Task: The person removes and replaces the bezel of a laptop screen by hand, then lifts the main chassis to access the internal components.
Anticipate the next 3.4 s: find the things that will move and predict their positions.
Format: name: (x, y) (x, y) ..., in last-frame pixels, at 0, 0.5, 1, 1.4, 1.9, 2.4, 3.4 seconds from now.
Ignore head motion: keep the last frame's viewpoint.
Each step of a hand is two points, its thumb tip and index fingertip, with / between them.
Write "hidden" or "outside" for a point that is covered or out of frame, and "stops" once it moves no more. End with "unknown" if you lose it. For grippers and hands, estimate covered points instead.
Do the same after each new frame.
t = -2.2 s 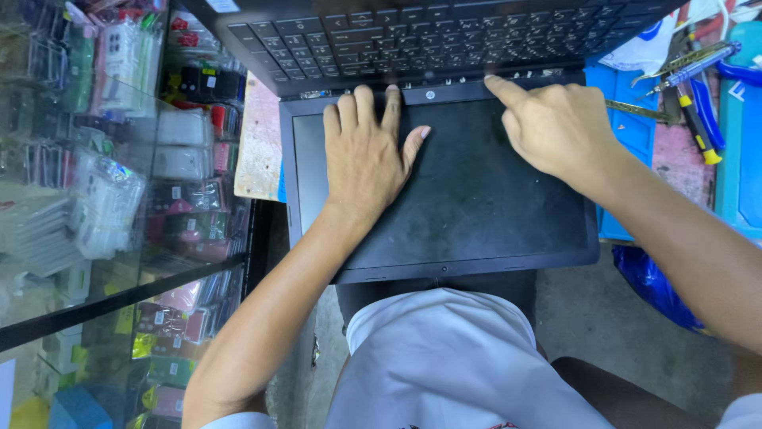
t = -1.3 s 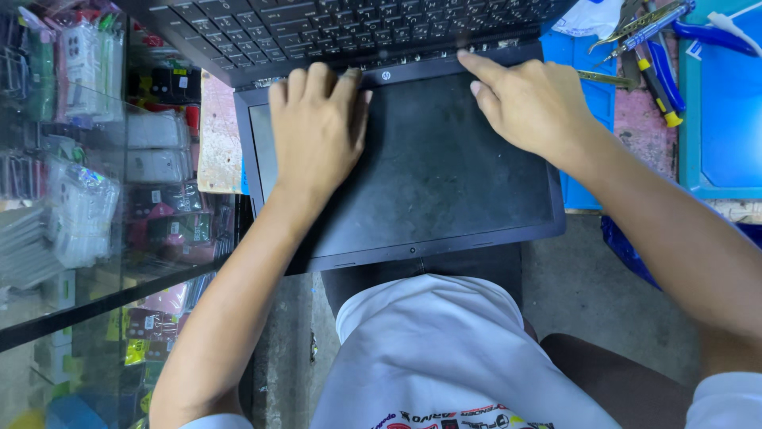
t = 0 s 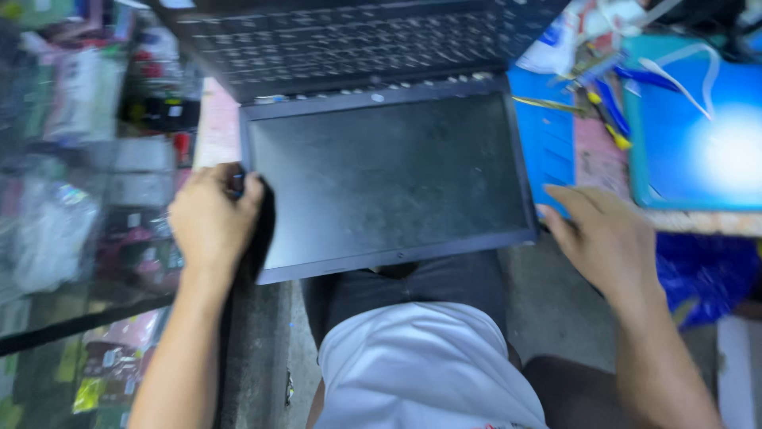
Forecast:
left hand: (256, 174)/(235, 169) (257, 181)/(236, 181) (271, 197)/(253, 199) (268, 189)/(248, 195) (361, 118)/(373, 92) (390, 103)/(390, 90) (435, 248)/(429, 236)
right hand: (553, 200)/(567, 182) (482, 267)/(480, 243) (488, 251)/(490, 232) (486, 245)/(490, 223) (476, 122)/(476, 105) (476, 96)/(477, 84) (514, 243)/(487, 220)

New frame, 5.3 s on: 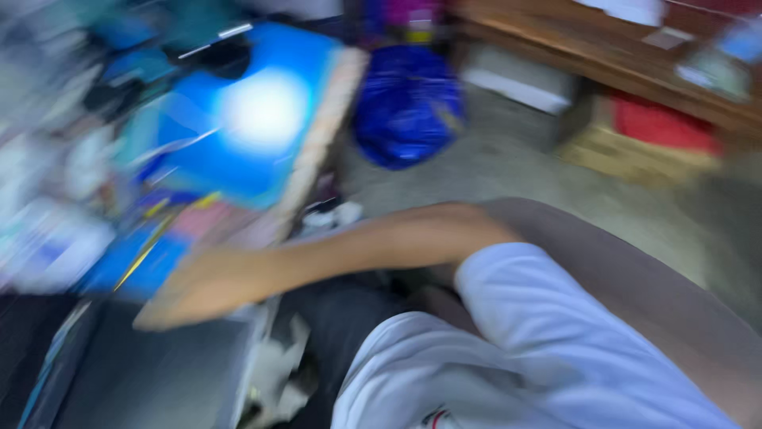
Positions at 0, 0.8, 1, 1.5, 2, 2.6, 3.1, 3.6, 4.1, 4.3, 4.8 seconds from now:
black laptop screen bezel: (155, 375) (262, 242) (253, 246) (245, 250) (243, 252) (245, 261) (246, 256) (231, 267) (268, 250) stops
left hand: (233, 387)/(207, 385) (314, 298)/(272, 298) (309, 299)/(268, 296) (282, 320)/(264, 306) (280, 327)/(260, 309) (239, 345)/(162, 353) (204, 348)/(178, 337) (140, 324)/(107, 322) (139, 365)/(114, 323) (92, 330)/(79, 292) (264, 179)/(243, 148)
right hand: (178, 323)/(142, 327) (331, 294)/(305, 277) (330, 286)/(297, 278) (308, 310)/(292, 291) (297, 311)/(297, 284) (266, 331)/(224, 319) (243, 330)/(197, 328) (260, 321)/(193, 318) (389, 307)/(340, 284) (376, 328)/(341, 300) (313, 148)/(301, 125)

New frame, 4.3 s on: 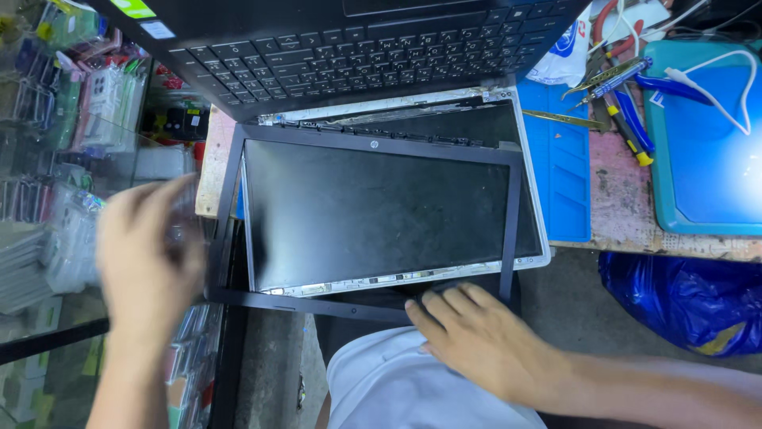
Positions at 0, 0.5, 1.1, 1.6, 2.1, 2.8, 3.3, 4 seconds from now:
left hand: (183, 225)/(185, 187) (381, 138)/(374, 96) (396, 142)/(384, 100) (398, 132)/(397, 106) (387, 138)/(386, 121) (404, 155)/(383, 117) (417, 178)/(381, 127) (422, 164)/(384, 110)
right hand: (436, 346)/(412, 300) (448, 128)/(445, 96) (429, 128)/(423, 105) (424, 126)/(407, 103) (416, 134)/(411, 111) (411, 146)/(407, 113) (407, 145)/(405, 112) (477, 118)/(464, 101)

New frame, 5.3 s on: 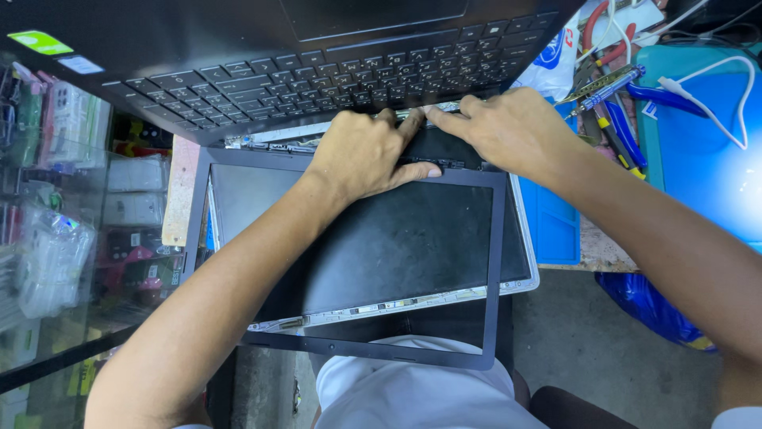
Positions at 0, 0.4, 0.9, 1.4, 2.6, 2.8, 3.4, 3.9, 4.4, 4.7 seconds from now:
left hand: (438, 174)/(409, 107) (442, 185)/(408, 113) (435, 177)/(400, 102) (443, 170)/(402, 109) (417, 177)/(386, 110) (423, 181)/(381, 112) (418, 174)/(382, 118) (421, 176)/(376, 125) (423, 178)/(378, 117) (415, 163)/(383, 113)
right hand: (476, 131)/(432, 109) (476, 134)/(433, 112) (462, 129)/(439, 106) (448, 128)/(435, 110) (438, 137)/(413, 112) (439, 141)/(407, 116) (426, 133)/(413, 116) (436, 134)/(414, 113) (427, 128)/(405, 107) (422, 123)/(405, 105)

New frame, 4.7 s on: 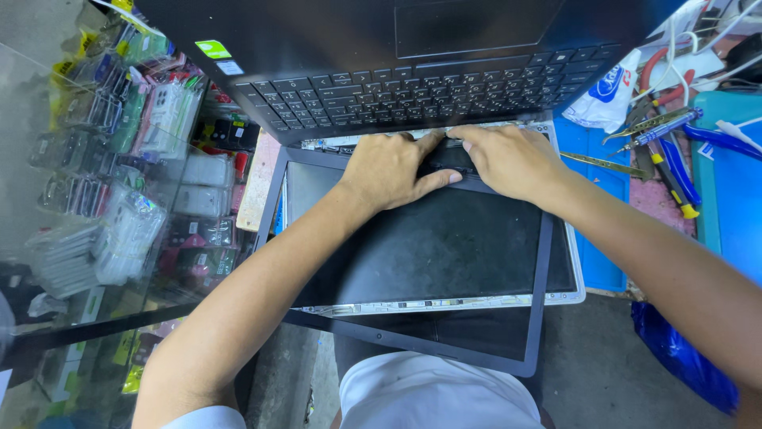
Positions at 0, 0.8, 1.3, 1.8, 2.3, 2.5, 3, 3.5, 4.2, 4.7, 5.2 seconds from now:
black laptop screen bezel: (399, 256) (399, 256) (399, 256) (399, 256) (399, 256) (399, 256) (399, 256) (399, 256) (399, 256) (401, 244) (415, 215)
left hand: (460, 178)/(433, 133) (462, 187)/(430, 137) (463, 206)/(423, 150) (461, 207)/(429, 139) (454, 193)/(422, 141) (453, 201)/(425, 142) (457, 199)/(427, 139) (458, 216)/(415, 148) (431, 199)/(409, 132) (277, 251)/(258, 223) (280, 242)/(268, 218)
right hand: (468, 145)/(453, 128) (452, 137)/(482, 139) (453, 139)/(477, 141) (459, 137)/(476, 140) (472, 140)/(477, 142) (463, 143)/(478, 143) (459, 152)/(447, 138) (468, 167)/(440, 136) (502, 217)/(510, 178) (519, 363)/(519, 322) (563, 302)/(569, 275)

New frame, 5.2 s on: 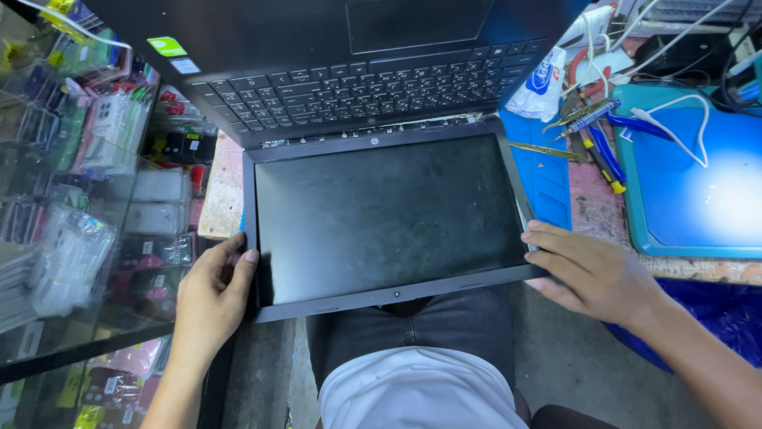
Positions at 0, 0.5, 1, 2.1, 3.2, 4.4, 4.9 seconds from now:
black laptop screen bezel: (386, 216) (385, 213) (381, 225) (381, 218) (392, 225) (392, 225) (373, 241)
left hand: (254, 256)/(239, 234) (287, 235)/(267, 201) (345, 216)/(327, 175) (249, 164)/(242, 166) (249, 179)/(243, 178) (245, 227)/(245, 235) (247, 300)/(247, 280)
right hand: (531, 281)/(532, 254) (527, 287)/(526, 255) (538, 294)/(536, 266) (523, 261)/(542, 232) (528, 265)/(543, 253) (531, 281)/(533, 300) (355, 316)/(342, 325)

